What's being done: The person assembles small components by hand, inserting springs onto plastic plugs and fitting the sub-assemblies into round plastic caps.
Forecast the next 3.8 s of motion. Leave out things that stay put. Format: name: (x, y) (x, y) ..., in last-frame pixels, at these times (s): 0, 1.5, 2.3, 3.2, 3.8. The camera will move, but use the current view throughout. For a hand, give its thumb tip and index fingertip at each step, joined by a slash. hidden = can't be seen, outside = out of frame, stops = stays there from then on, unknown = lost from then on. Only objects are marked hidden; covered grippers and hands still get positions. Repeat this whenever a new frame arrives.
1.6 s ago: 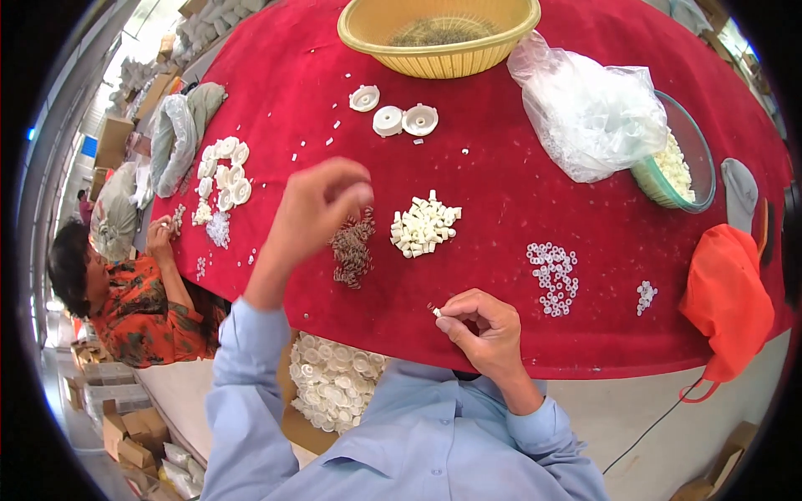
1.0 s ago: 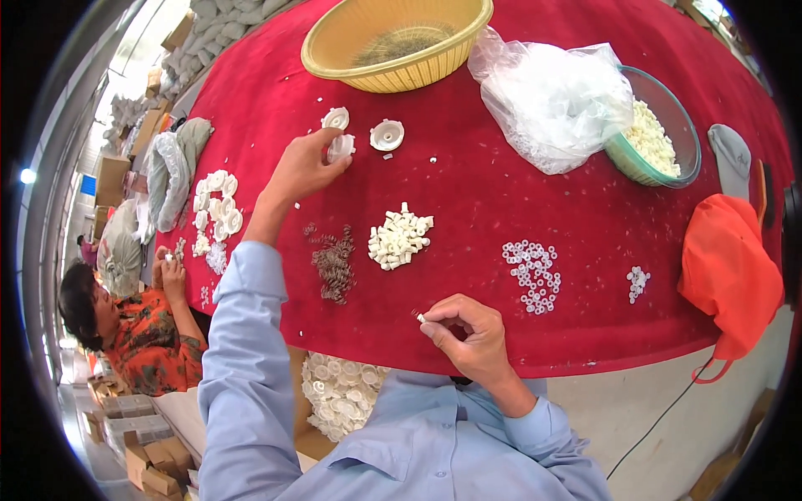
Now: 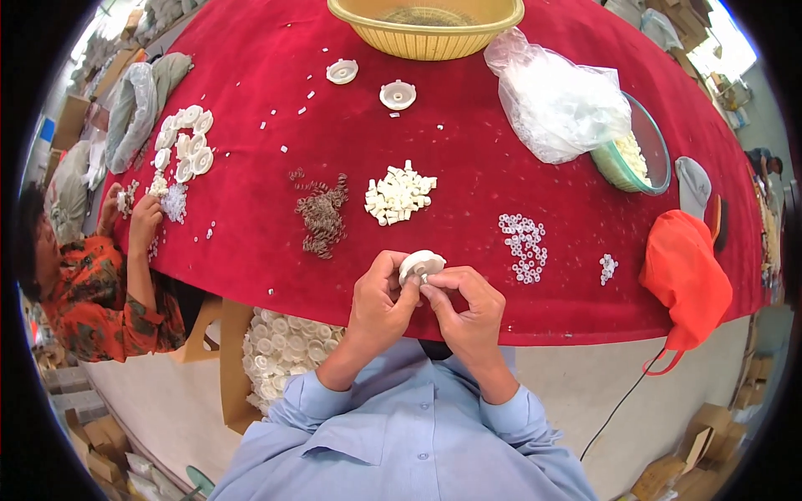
round white plastic cap: (421, 266) (439, 283) (427, 276) (426, 269) (416, 259)
left hand: (415, 275)/(414, 263) (417, 290)/(423, 271) (405, 277)/(413, 264) (406, 276)/(409, 257) (394, 270)/(399, 251)
right hand: (427, 285)/(433, 278) (431, 288)/(437, 268) (421, 280)/(427, 261) (422, 272)/(436, 250) (420, 268)/(424, 263)

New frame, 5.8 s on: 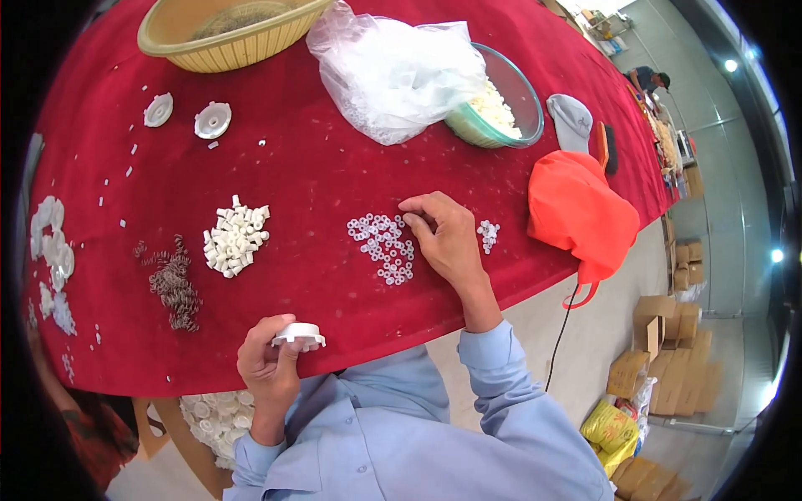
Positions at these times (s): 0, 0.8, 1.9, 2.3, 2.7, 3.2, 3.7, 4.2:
round white plastic cap: (298, 336) (318, 362) (319, 370) (306, 365) (302, 373) (297, 369) (292, 383) hidden
small translucent washer: hidden (312, 338) (308, 350) (300, 350) (298, 357) hidden hidden hidden
left hand: (298, 336)/(288, 319) (308, 355)/(301, 354) (315, 364)/(309, 365) (301, 354)/(293, 350) (300, 359)/(291, 351) (300, 369)/(284, 358) (297, 377)/(283, 369) (203, 406)/(188, 398)
right hand: (411, 214)/(407, 204) (324, 329)/(321, 323) (314, 344)/(308, 341) (315, 366)/(298, 346) (314, 377)/(297, 352) (311, 388)/(306, 361) (301, 385)/(300, 366) (238, 282)/(231, 266)

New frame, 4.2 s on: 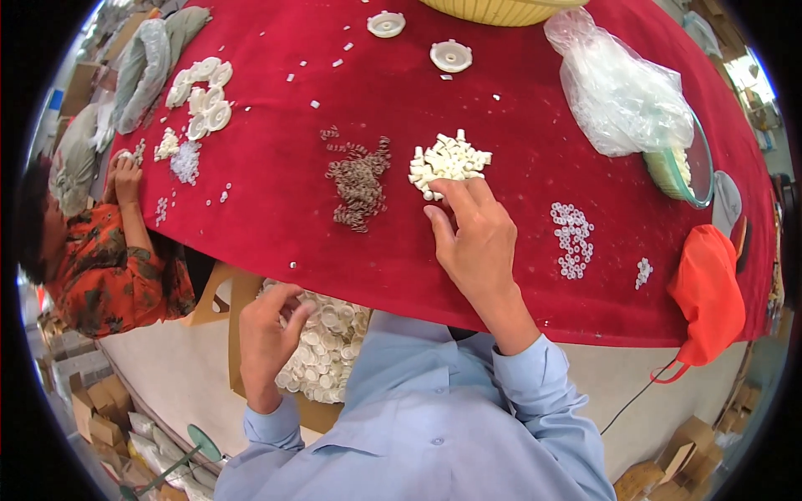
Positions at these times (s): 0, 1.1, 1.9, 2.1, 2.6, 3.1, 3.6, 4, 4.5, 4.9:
small white plastic plug: hidden (440, 214) (436, 246) (439, 248) (435, 245) (441, 246) (444, 237) (432, 249) (425, 271) (423, 267)
small metal coil spring: hidden (329, 146) (414, 243) (415, 249) (415, 246) (418, 237) (407, 238) (420, 250) (417, 272) (418, 266)
left hand: (310, 307)/(299, 292) (321, 153)/(316, 146) (401, 239)/(403, 238) (404, 243)/(401, 247) (402, 247)/(404, 239) (410, 243)/(408, 232) (399, 243)/(396, 233) (414, 255)/(413, 243) (410, 266)/(418, 256) (412, 261)/(416, 256)
right hand: (432, 210)/(435, 192) (436, 215)/(441, 206) (427, 250)/(428, 239) (430, 251)/(428, 240) (427, 250)/(426, 237) (430, 249)/(433, 240) (432, 244)/(444, 229) (433, 252)/(441, 239) (425, 272)/(431, 246) (425, 273)/(431, 263)

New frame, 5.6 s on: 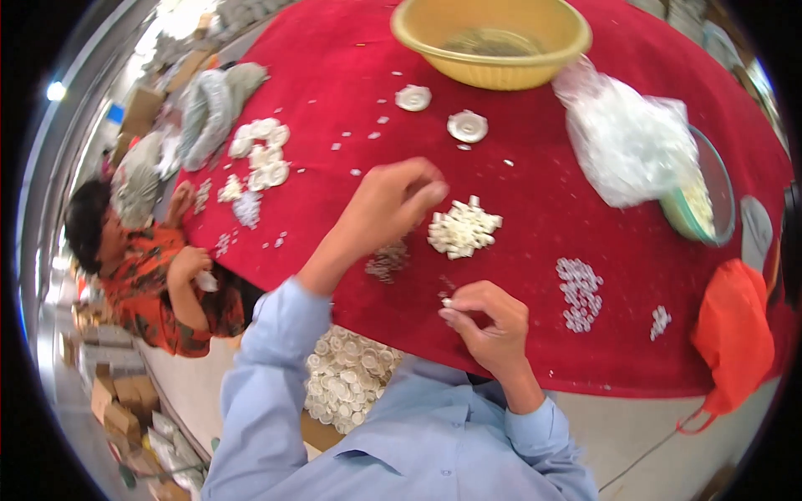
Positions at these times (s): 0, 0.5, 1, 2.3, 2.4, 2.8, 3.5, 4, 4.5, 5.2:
round white plastic cap: (467, 127) (471, 130) (456, 275) (470, 323) (471, 326) (478, 328) (478, 328) (471, 327) (471, 322) (462, 307)
small white plastic plug: (447, 302) (453, 297) (483, 300) hidden hidden hidden hidden (471, 329) (470, 324) (469, 318)
small metal coil spring: (442, 296) (447, 286) (480, 293) hidden hidden hidden hidden hidden hidden (463, 311)
left hand: (441, 188)/(432, 190) (471, 131)/(454, 118) (451, 276)/(450, 250) (462, 335)/(468, 312) (463, 339)/(468, 315) (471, 344)/(478, 318) (468, 337)/(474, 313) (462, 339)/(470, 315) (464, 334)/(471, 311) (447, 314)/(461, 297)
right hand: (445, 308)/(455, 305) (452, 303)/(462, 299) (478, 308)/(489, 301) (469, 328)/(480, 306) (468, 335)/(479, 311) (472, 334)/(485, 316) (472, 329)/(482, 314) (469, 335)/(477, 316) (469, 328)/(479, 305) (467, 323)/(477, 315)

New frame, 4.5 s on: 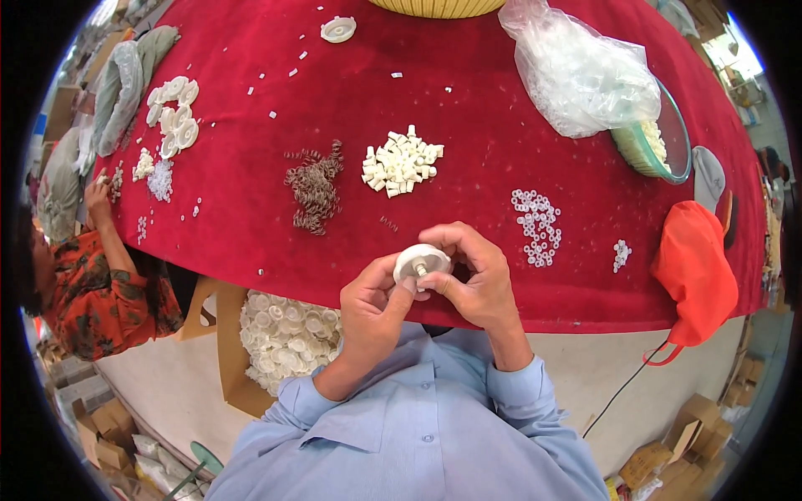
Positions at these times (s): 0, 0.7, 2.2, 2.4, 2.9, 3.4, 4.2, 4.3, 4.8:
round white plastic cap: (422, 267) (411, 250) (401, 280) (406, 277) (400, 275) (404, 292) (410, 317) (412, 322) (398, 324)
small translucent washer: hidden hidden hidden hidden (515, 202) (470, 228) (415, 288) (409, 293) (402, 307)
left hand: (415, 281)/(420, 254) (394, 261)/(406, 239) (399, 280)/(394, 258) (404, 278)/(401, 255) (400, 277)/(392, 255) (386, 283)/(398, 274) (405, 313)/(410, 315) (408, 319)/(414, 320) (402, 322)/(405, 322)
right hand: (420, 273)/(428, 246) (419, 269)/(429, 257) (434, 288)/(432, 265) (533, 199)/(535, 189) (524, 201)/(523, 197) (476, 226)/(476, 225) (420, 293)/(416, 292) (419, 291)/(415, 292) (413, 316)/(404, 304)

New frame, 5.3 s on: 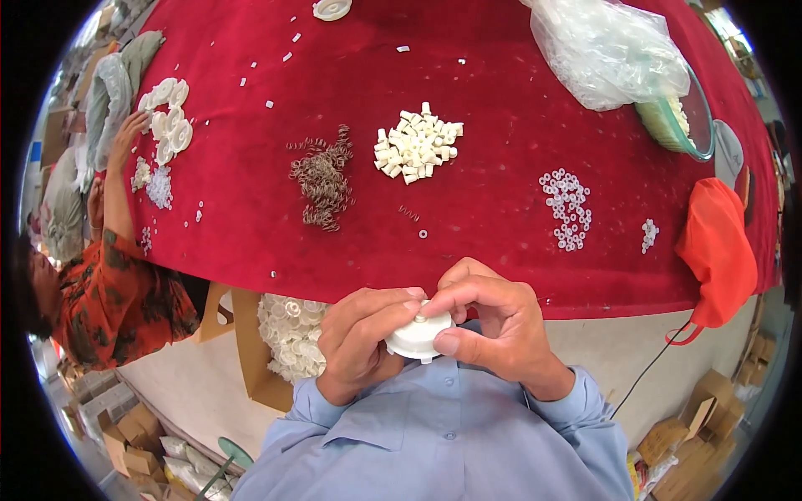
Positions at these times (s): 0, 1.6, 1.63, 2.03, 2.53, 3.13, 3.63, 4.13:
small metal coil spring: (409, 213) (406, 218) (407, 220) (399, 229) (420, 241) (427, 267) (444, 239) (447, 234)
small white plastic plug: hidden hidden hidden (448, 197) (434, 241) (433, 268) (446, 246) (446, 242)
left hand: (435, 320)/(413, 300) (396, 222)/(400, 210) (397, 223)/(399, 214) (398, 234)/(390, 223) (415, 248)/(409, 236) (416, 257)/(428, 254) (309, 25)/(295, 14) (344, 21)/(332, 19)
right hand: (433, 350)/(424, 312) (430, 185)/(429, 169) (432, 186)/(431, 170) (453, 201)/(448, 186) (441, 246)/(437, 228) (437, 269)/(434, 256) (446, 263)/(452, 259) (445, 261)/(450, 252)

